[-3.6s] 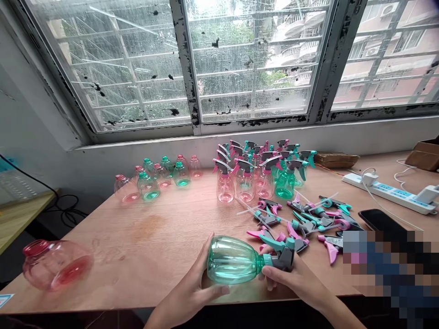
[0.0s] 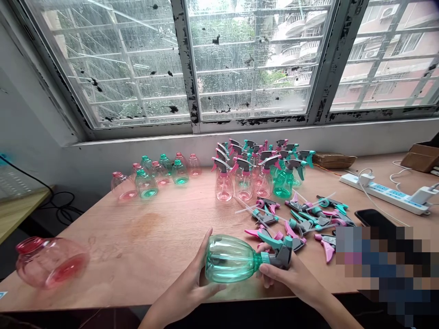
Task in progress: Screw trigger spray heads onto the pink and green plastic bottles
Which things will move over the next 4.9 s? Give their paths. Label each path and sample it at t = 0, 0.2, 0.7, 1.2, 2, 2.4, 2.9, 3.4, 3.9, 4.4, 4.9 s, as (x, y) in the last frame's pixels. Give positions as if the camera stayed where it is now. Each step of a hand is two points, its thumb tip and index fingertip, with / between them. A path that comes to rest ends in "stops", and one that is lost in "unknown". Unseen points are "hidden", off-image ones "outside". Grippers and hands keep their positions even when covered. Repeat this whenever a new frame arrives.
left hand: (224, 283)/(208, 231) (224, 289)/(208, 231) (224, 286)/(208, 232) (226, 293)/(209, 231) (223, 286)/(208, 231) (224, 289)/(211, 234) (223, 285)/(209, 231) (219, 277)/(210, 231) (222, 283)/(209, 232) (222, 286)/(210, 234) (223, 287)/(210, 231)
right hand: (260, 264)/(259, 262) (260, 264)/(258, 260) (260, 264)/(258, 260) (260, 265)/(257, 258) (262, 263)/(259, 256) (262, 260)/(261, 255) (262, 258)/(262, 255) (261, 260)/(263, 264) (260, 263)/(269, 279) (261, 261)/(263, 268) (263, 257)/(259, 252)

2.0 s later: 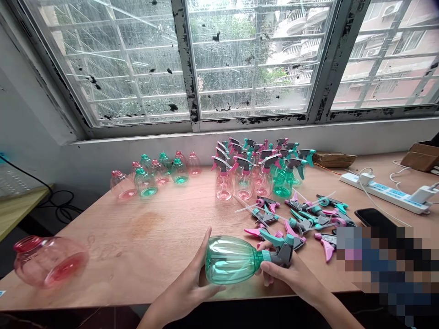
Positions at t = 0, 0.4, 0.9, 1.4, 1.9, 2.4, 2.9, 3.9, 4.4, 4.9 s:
left hand: (223, 285)/(208, 230) (224, 288)/(211, 233) (223, 284)/(209, 230) (218, 276)/(209, 231) (222, 282)/(209, 231) stops
right hand: (262, 262)/(259, 256) (262, 260)/(261, 254) (262, 257)/(262, 254) (261, 259)/(263, 263) (260, 262)/(269, 279) (261, 260)/(263, 267) (263, 256)/(259, 251) (265, 261)/(260, 255) (264, 258)/(259, 248) (263, 257)/(260, 250)

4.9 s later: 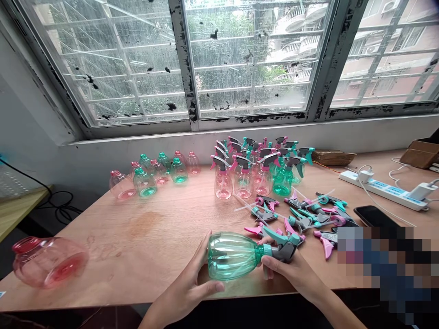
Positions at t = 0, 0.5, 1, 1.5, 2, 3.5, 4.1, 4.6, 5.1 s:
right hand: (262, 256)/(259, 249) (263, 257)/(259, 250) (262, 255)/(259, 250) (262, 257)/(261, 251) (265, 259)/(261, 252) (264, 263)/(263, 253) (263, 262)/(265, 254) (261, 268)/(261, 252) (260, 272)/(258, 256)

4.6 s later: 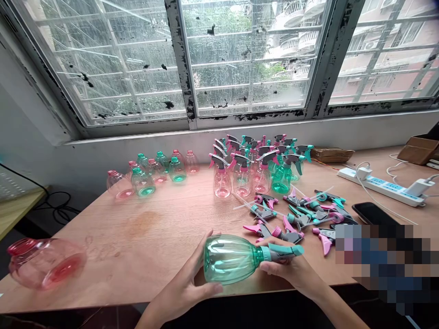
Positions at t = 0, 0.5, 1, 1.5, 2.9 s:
green spray bottle with teal and grey trigger head: (238, 258) (237, 255) (237, 255) (238, 257) (329, 179)
left hand: (219, 286)/(211, 232) (215, 278)/(209, 231) (217, 281)/(206, 229) (221, 281)/(210, 229) (224, 280)/(218, 233)
right hand: (260, 266)/(259, 250) (259, 270)/(256, 254) (259, 270)/(255, 251) (261, 270)/(258, 255) (340, 176)/(351, 185)

